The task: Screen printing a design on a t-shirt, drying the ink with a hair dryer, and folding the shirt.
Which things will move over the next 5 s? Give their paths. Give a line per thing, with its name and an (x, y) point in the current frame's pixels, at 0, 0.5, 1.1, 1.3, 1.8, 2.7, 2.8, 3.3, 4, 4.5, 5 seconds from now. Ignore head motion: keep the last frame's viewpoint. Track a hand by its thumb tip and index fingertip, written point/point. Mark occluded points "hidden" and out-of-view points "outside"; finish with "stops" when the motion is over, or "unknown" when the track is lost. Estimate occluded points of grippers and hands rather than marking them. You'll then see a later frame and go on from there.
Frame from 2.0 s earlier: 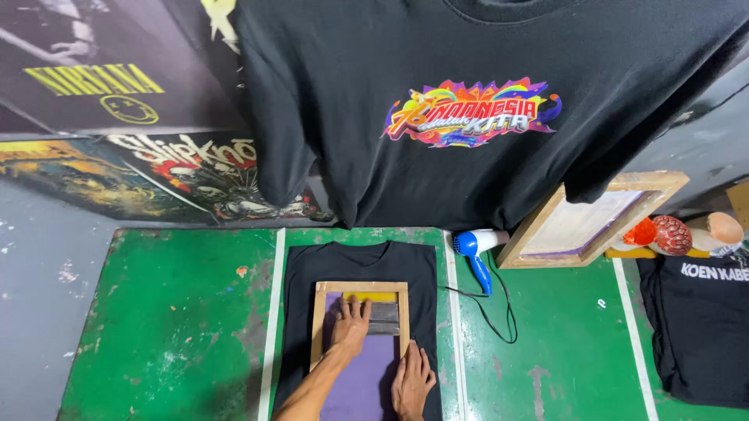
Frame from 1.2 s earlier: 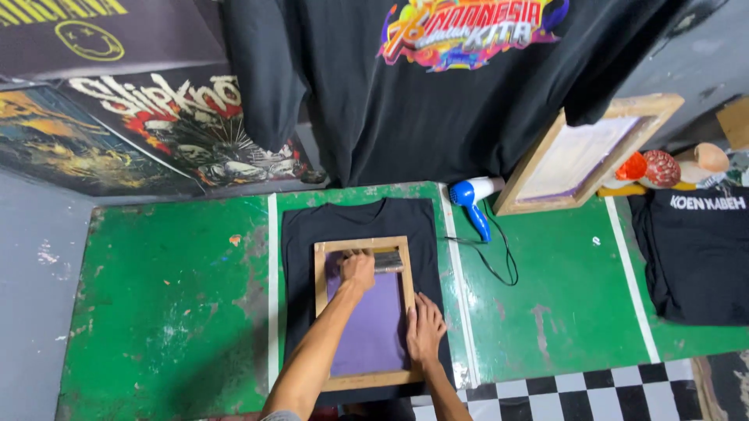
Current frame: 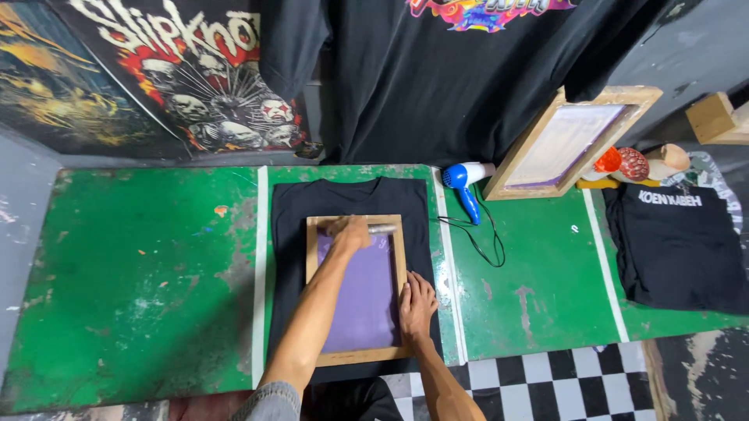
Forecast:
squeegee with yellow blade: (364, 229) (362, 290) (360, 275) (359, 232) (359, 348) (362, 285) (365, 319) (361, 281) (364, 337) (349, 255) (347, 255)
left hand: (363, 241)/(358, 225) (357, 295)/(357, 291) (352, 284)/(350, 282) (356, 245)/(357, 239) (354, 360)/(354, 341) (356, 294)/(356, 277) (357, 325)/(358, 309) (358, 294)/(354, 288) (361, 349)/(362, 330) (342, 266)/(345, 249) (344, 299)/(349, 255)

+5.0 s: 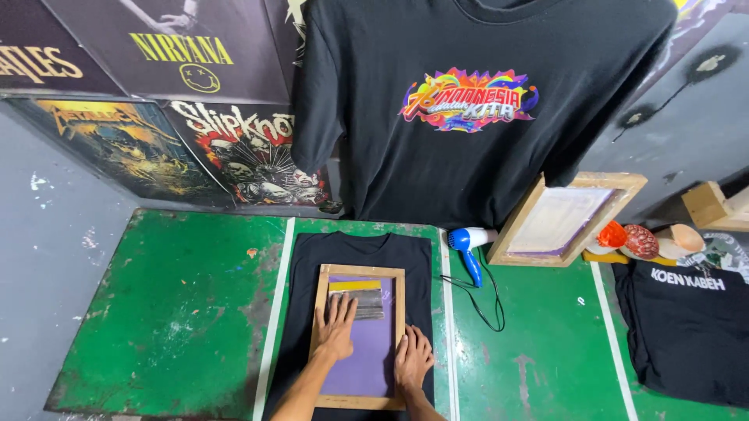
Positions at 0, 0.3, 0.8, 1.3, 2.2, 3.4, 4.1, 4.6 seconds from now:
wooden screen frame with purple mesh: (358, 333) (358, 333) (358, 333) (364, 331) (356, 335) (356, 342) (437, 355) (560, 363)
left hand: (346, 342)/(355, 300) (341, 387)/(338, 366) (321, 400)/(324, 392) (325, 399)/(327, 368) (303, 407)/(323, 399) (324, 338)/(310, 333) (397, 367)/(383, 366) (522, 360)/(506, 353)
right hand: (406, 337)/(404, 326) (403, 340)/(403, 329) (406, 405)/(389, 388) (393, 407)/(394, 386) (415, 370)/(424, 384) (391, 358)/(405, 335) (487, 352)/(488, 340) (605, 373)/(614, 369)

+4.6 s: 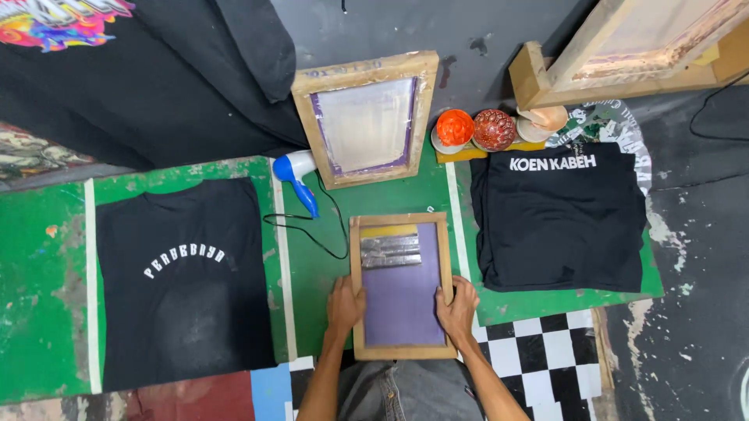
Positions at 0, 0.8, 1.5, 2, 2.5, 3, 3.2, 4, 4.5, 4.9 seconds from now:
wooden screen frame with purple mesh: (403, 285) (388, 269) stops
blue and white hair dryer: (291, 171) (291, 171) (291, 170) (229, 200) (207, 329) (273, 292) (184, 350) (103, 322) (182, 292) (157, 264)
left hand: (364, 290)/(353, 284) (344, 279)/(332, 273) (236, 293)/(235, 283) (194, 342)/(198, 327) (198, 380)/(201, 363) (174, 379)/(177, 362) (161, 351)/(164, 337) (153, 312)/(156, 285) (142, 297)/(141, 270) (150, 297)/(152, 272)
right hand: (439, 290)/(449, 284) (422, 280)/(437, 269) (283, 200)/(301, 183) (236, 222)/(244, 211) (224, 345)/(226, 347) (266, 305)/(264, 329) (196, 368)/(208, 372) (108, 340)/(115, 344) (181, 309)/(183, 316) (152, 283)/(157, 293)

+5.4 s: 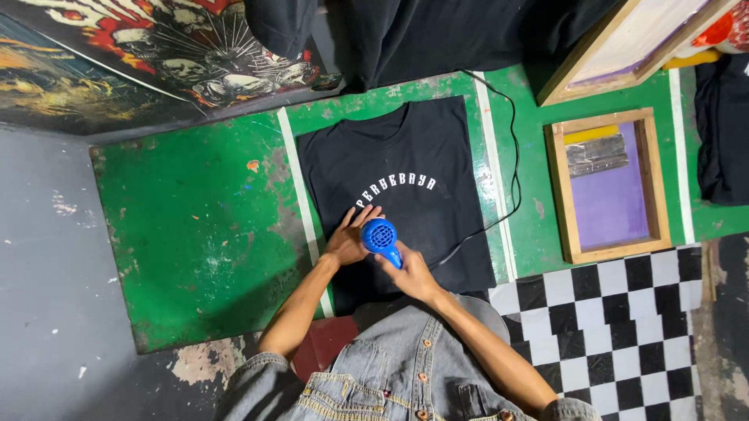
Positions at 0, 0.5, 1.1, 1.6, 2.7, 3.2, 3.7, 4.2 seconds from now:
blue and white hair dryer: (379, 236) (403, 225) (442, 210) (451, 207) (391, 233) (467, 204) (443, 212) (384, 236)
left hand: (379, 242)/(383, 216) (374, 237)/(373, 210) (362, 229)/(363, 203) (359, 213)/(361, 186) (384, 234)/(394, 207) (376, 209)/(380, 180) (381, 210)/(387, 184) (399, 234)/(412, 210)
right hand: (375, 256)/(386, 259) (396, 242)/(406, 249) (428, 229)/(432, 237) (437, 226)/(442, 234) (381, 253)/(392, 257) (450, 222)/(456, 231) (428, 225)/(435, 232) (384, 259)/(395, 258)

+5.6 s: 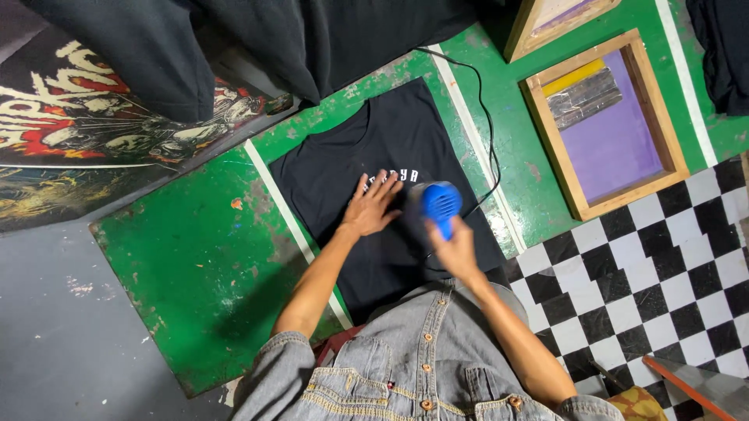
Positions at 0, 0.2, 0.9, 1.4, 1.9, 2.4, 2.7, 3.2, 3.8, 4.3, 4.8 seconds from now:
blue and white hair dryer: (439, 203) (396, 230) (393, 233) (496, 190) (447, 199) (459, 201) (411, 222) (458, 200) (486, 188) (429, 201) (406, 205)
left hand: (400, 214)/(402, 182) (395, 197)/(411, 184) (416, 213)/(423, 186) (409, 203)/(413, 174) (412, 209)/(416, 177) (425, 222)/(427, 193) (418, 224)/(422, 189) (412, 216)/(410, 183) (391, 205)/(386, 173) (399, 219)/(396, 187) (399, 228)/(391, 203)
right hand: (428, 221)/(434, 226) (393, 250)/(404, 253) (393, 254)/(402, 253) (474, 207)/(475, 218) (436, 218)/(441, 227) (446, 216)/(448, 230) (407, 242)/(414, 248) (446, 216)/(451, 230) (473, 205)/(476, 221) (419, 220)/(424, 231) (402, 225)/(409, 234)

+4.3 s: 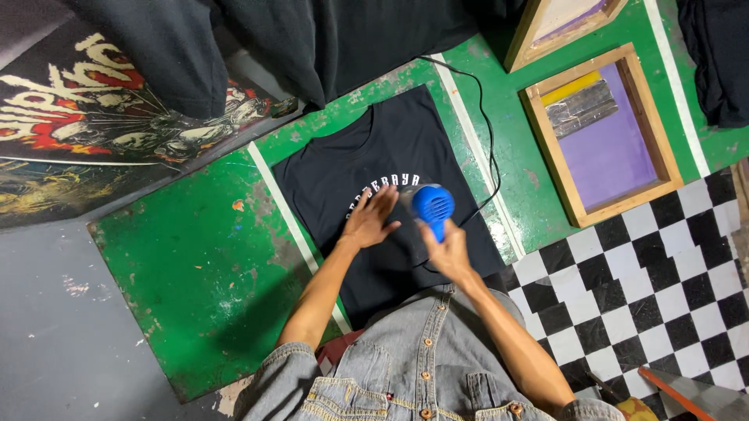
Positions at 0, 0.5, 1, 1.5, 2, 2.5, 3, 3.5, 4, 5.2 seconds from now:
blue and white hair dryer: (432, 206) (409, 209) (469, 177) (384, 214) (441, 198) (413, 212) (370, 233) (458, 182) (363, 244) (443, 191)
left hand: (401, 223)/(399, 193) (401, 233)/(393, 208) (373, 216)/(368, 185) (386, 230)/(383, 220) (377, 228)/(372, 198) (374, 224)/(368, 195) (391, 240)/(394, 220) (358, 219)/(349, 191) (385, 244)/(381, 217) (349, 229)/(342, 204)
right hand: (422, 224)/(427, 235) (405, 228)/(411, 237) (458, 194)/(460, 205) (383, 235)/(389, 239) (430, 218)/(436, 227) (406, 233)/(415, 241) (372, 250)/(384, 255) (442, 203)/(446, 216) (367, 261)/(380, 266) (430, 212)/(432, 224)

